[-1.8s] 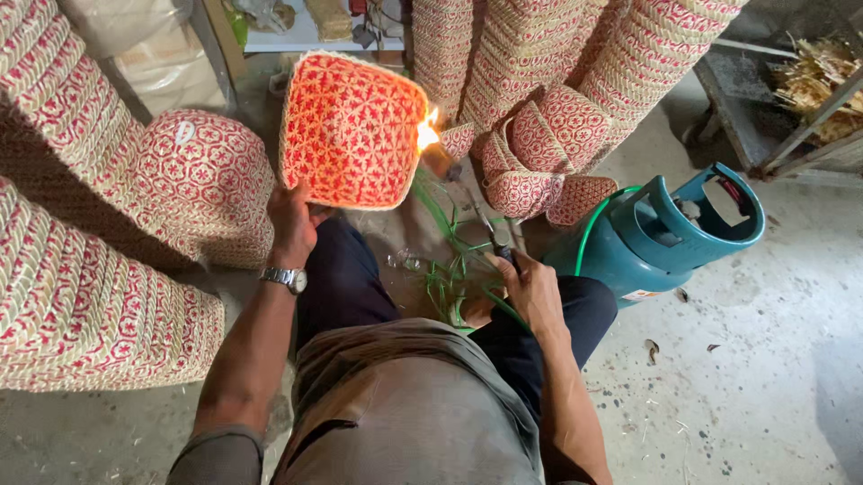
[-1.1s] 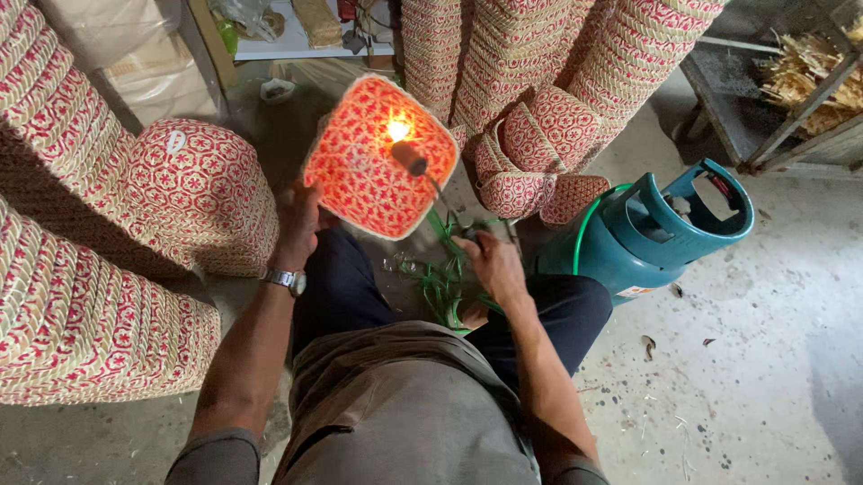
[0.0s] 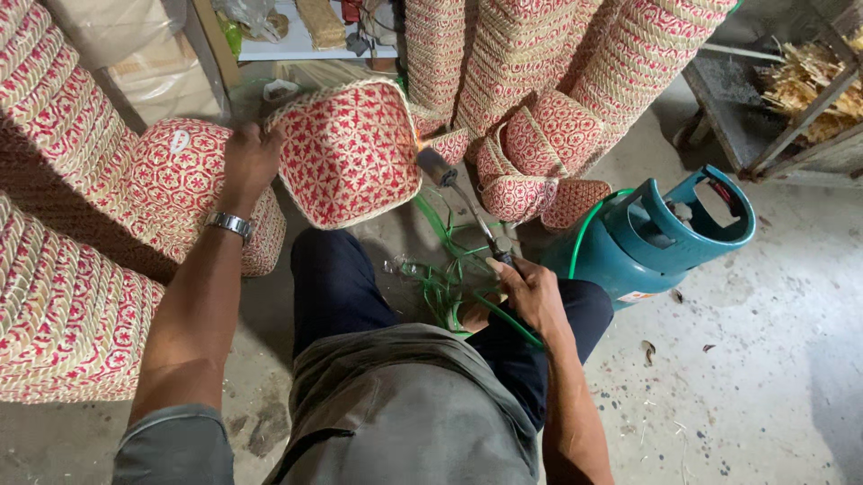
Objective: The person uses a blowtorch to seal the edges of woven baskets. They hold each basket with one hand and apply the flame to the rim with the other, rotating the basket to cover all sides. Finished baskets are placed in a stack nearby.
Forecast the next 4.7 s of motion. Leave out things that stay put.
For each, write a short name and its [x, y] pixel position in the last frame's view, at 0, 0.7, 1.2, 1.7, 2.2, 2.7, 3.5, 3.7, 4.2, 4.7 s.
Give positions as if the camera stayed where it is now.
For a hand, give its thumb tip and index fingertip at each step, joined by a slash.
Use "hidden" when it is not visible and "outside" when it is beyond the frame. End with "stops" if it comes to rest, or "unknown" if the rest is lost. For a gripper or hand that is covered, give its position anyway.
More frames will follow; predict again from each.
red patterned woven basket: [348, 152] [387, 175] [395, 166] [365, 148] [374, 173] [376, 155] [366, 172] [351, 167] [329, 159] [324, 142]
gas blowtorch with green hose: [471, 207] [458, 196] [462, 201] [494, 200] [491, 207] [480, 209] [475, 201] [489, 194] [493, 206] [489, 194]
left hand: [281, 125]/[263, 143] [326, 156]/[308, 168] [329, 172]/[332, 181] [315, 110]/[305, 103] [349, 98]/[346, 78] [366, 144]/[371, 131] [330, 140]/[327, 155] [291, 130]/[292, 146] [231, 132]/[249, 131] [220, 139]/[262, 128]
right hand: [495, 262]/[506, 283] [482, 252]/[487, 252] [482, 259]/[489, 258] [523, 266]/[523, 286] [523, 269]/[521, 294] [503, 263]/[511, 287] [517, 258]/[519, 282] [529, 251]/[531, 280] [536, 259]/[538, 287] [539, 257]/[540, 285]

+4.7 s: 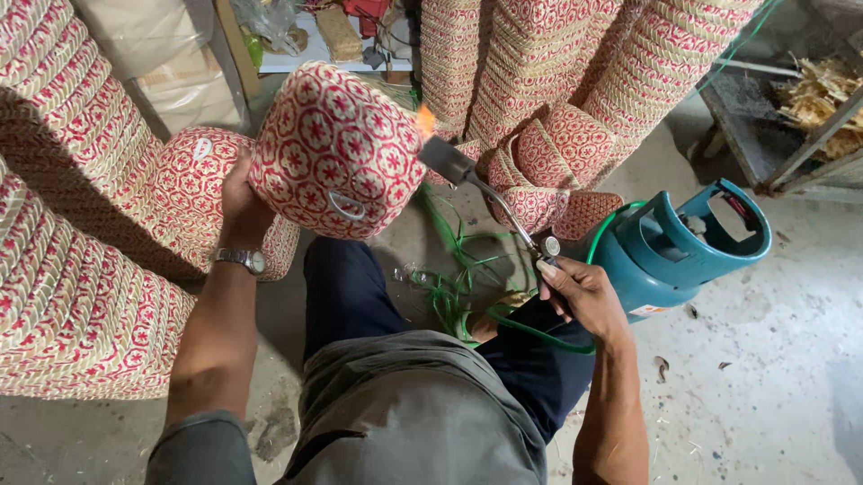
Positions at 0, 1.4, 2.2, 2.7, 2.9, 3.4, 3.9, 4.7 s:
red patterned woven basket: [337, 151] [335, 108] [345, 146] [359, 158] [371, 160] [367, 143] [375, 142] [353, 137]
gas blowtorch with green hose: [498, 202] [471, 232] [497, 181] [503, 177] [497, 182] [500, 181] [480, 183] [459, 231]
left hand: [239, 148]/[278, 138] [250, 149]/[277, 127] [257, 135]/[278, 129] [291, 136]/[299, 152] [310, 141]/[316, 151] [305, 147]/[315, 145] [338, 161]/[349, 157] [293, 148]/[305, 135]
right hand: [547, 264]/[548, 292] [510, 280]/[515, 302] [547, 240]/[547, 269] [556, 233]/[549, 255] [542, 236]/[546, 261] [540, 234]/[547, 266] [518, 238]/[532, 251] [497, 273]/[501, 272]

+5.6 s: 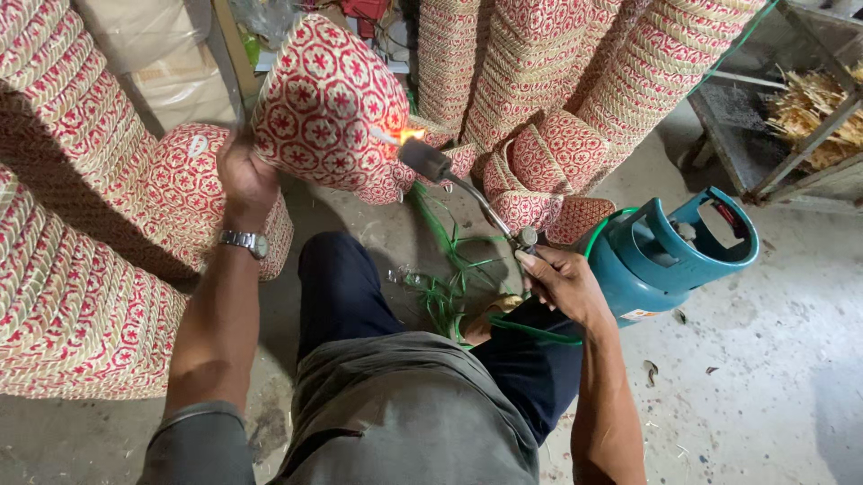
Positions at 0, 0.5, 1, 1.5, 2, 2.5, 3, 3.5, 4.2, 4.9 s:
red patterned woven basket: [333, 105] [339, 134] [330, 100] [351, 110] [349, 129] [373, 139] [369, 134] [357, 124] [350, 105] [362, 117]
gas blowtorch with green hose: [481, 199] [492, 169] [491, 197] [513, 177] [486, 143] [506, 142] [461, 181] [472, 213] [506, 208] [504, 200]
left hand: [261, 133]/[269, 121] [244, 132]/[265, 118] [260, 148]/[278, 120] [259, 131]/[286, 110] [259, 118]/[273, 115] [312, 155]/[318, 126] [331, 142]/[343, 139] [299, 135]/[312, 124] [266, 125]/[281, 103] [299, 121]/[307, 103]
right hand: [524, 255]/[531, 283] [543, 230]/[545, 259] [535, 252]/[538, 279] [555, 234]/[557, 262] [545, 203]/[543, 228] [553, 198]/[554, 216] [512, 227]/[519, 231] [521, 264]/[527, 280] [550, 252]/[555, 279] [547, 247]/[546, 252]

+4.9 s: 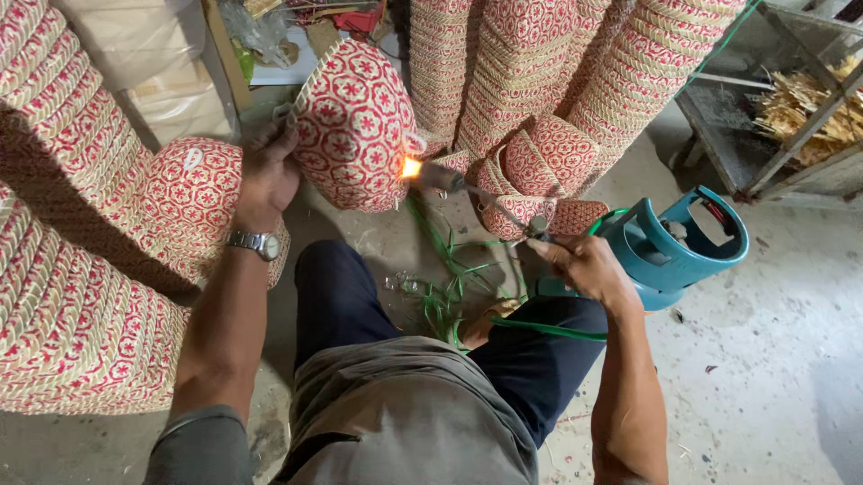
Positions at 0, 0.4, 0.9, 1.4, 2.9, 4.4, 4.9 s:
red patterned woven basket: [353, 125] [362, 132] [331, 91] [398, 138] [412, 186] [381, 178] [370, 169]
gas blowtorch with green hose: [495, 202] [509, 169] [502, 154] [486, 134] [422, 221] [451, 195] [472, 212]
left hand: [292, 130]/[299, 112] [324, 148]/[331, 141] [356, 189]/[363, 180] [415, 236]/[424, 216] [368, 224]/[370, 219] [363, 228]/[357, 221] [354, 220]/[352, 216]
right hand: [538, 246]/[537, 251] [550, 223]/[556, 247] [537, 213]/[551, 243] [471, 206]/[487, 223] [448, 261]/[462, 252] [472, 246]/[483, 236] [492, 268]/[504, 259]

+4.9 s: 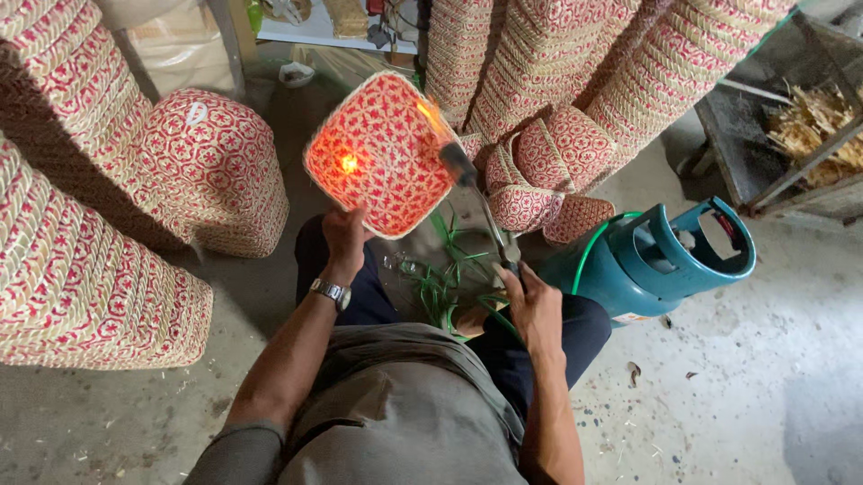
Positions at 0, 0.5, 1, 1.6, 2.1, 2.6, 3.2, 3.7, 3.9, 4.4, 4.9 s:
red patterned woven basket: [383, 155] [418, 170] [420, 167] [454, 214] [465, 205] [374, 123] [209, 121] [214, 137] [217, 140] [214, 134] [193, 152]
gas blowtorch with green hose: [487, 210] [445, 200] [461, 191] [562, 175] [588, 174] [553, 184] [487, 178] [479, 178] [478, 180] [482, 178] [499, 179]
left hand: [363, 206]/[360, 201] [377, 210]/[377, 194] [380, 211]/[382, 207] [400, 240]/[408, 242] [448, 299]/[435, 243] [329, 176]/[335, 171] [206, 172]/[216, 163] [222, 182]/[221, 181] [231, 177]/[209, 192] [244, 148]/[184, 113] [309, 213]/[278, 190]
right hand: [502, 270]/[514, 261] [471, 250]/[474, 237] [486, 257]/[489, 241] [525, 240]/[533, 254] [541, 235]/[539, 255] [535, 245]/[528, 276] [485, 234]/[487, 262] [478, 235]/[481, 264] [480, 238]/[481, 263] [483, 236]/[483, 259] [491, 233]/[489, 258]

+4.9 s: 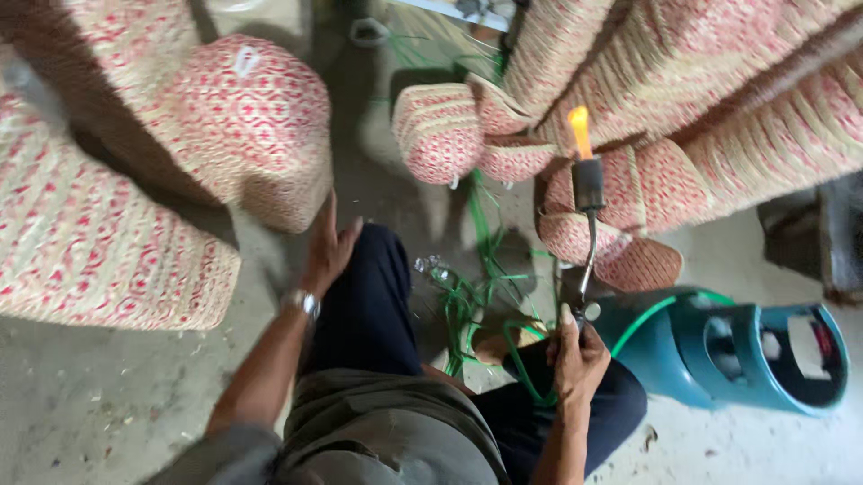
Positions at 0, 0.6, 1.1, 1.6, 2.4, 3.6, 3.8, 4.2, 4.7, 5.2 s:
gas blowtorch with green hose: [592, 248] [622, 281] [617, 282] [684, 272] [809, 295] [767, 277] [758, 266] [696, 195] [579, 184] [594, 188]
red patterned woven basket: [514, 160] [514, 160] [514, 160] [514, 160] [514, 160] [501, 168] [507, 197] [499, 221] [452, 231] [472, 221]
left hand: [358, 224]/[329, 191] [372, 293]/[354, 260] [383, 312]/[369, 272] [506, 369]/[519, 322] [624, 359]/[665, 346] [495, 184]/[499, 174] [492, 212]/[494, 214] [494, 260]/[494, 260] [427, 322]/[438, 304] [431, 317]/[438, 289]
right hand: [567, 312]/[555, 338] [574, 334]/[568, 351] [572, 332]/[569, 346] [621, 313]/[611, 326] [725, 298]/[697, 309] [691, 285]/[683, 288] [681, 279]/[669, 287] [635, 234]/[632, 246] [534, 253]/[540, 261] [544, 268]/[546, 278]

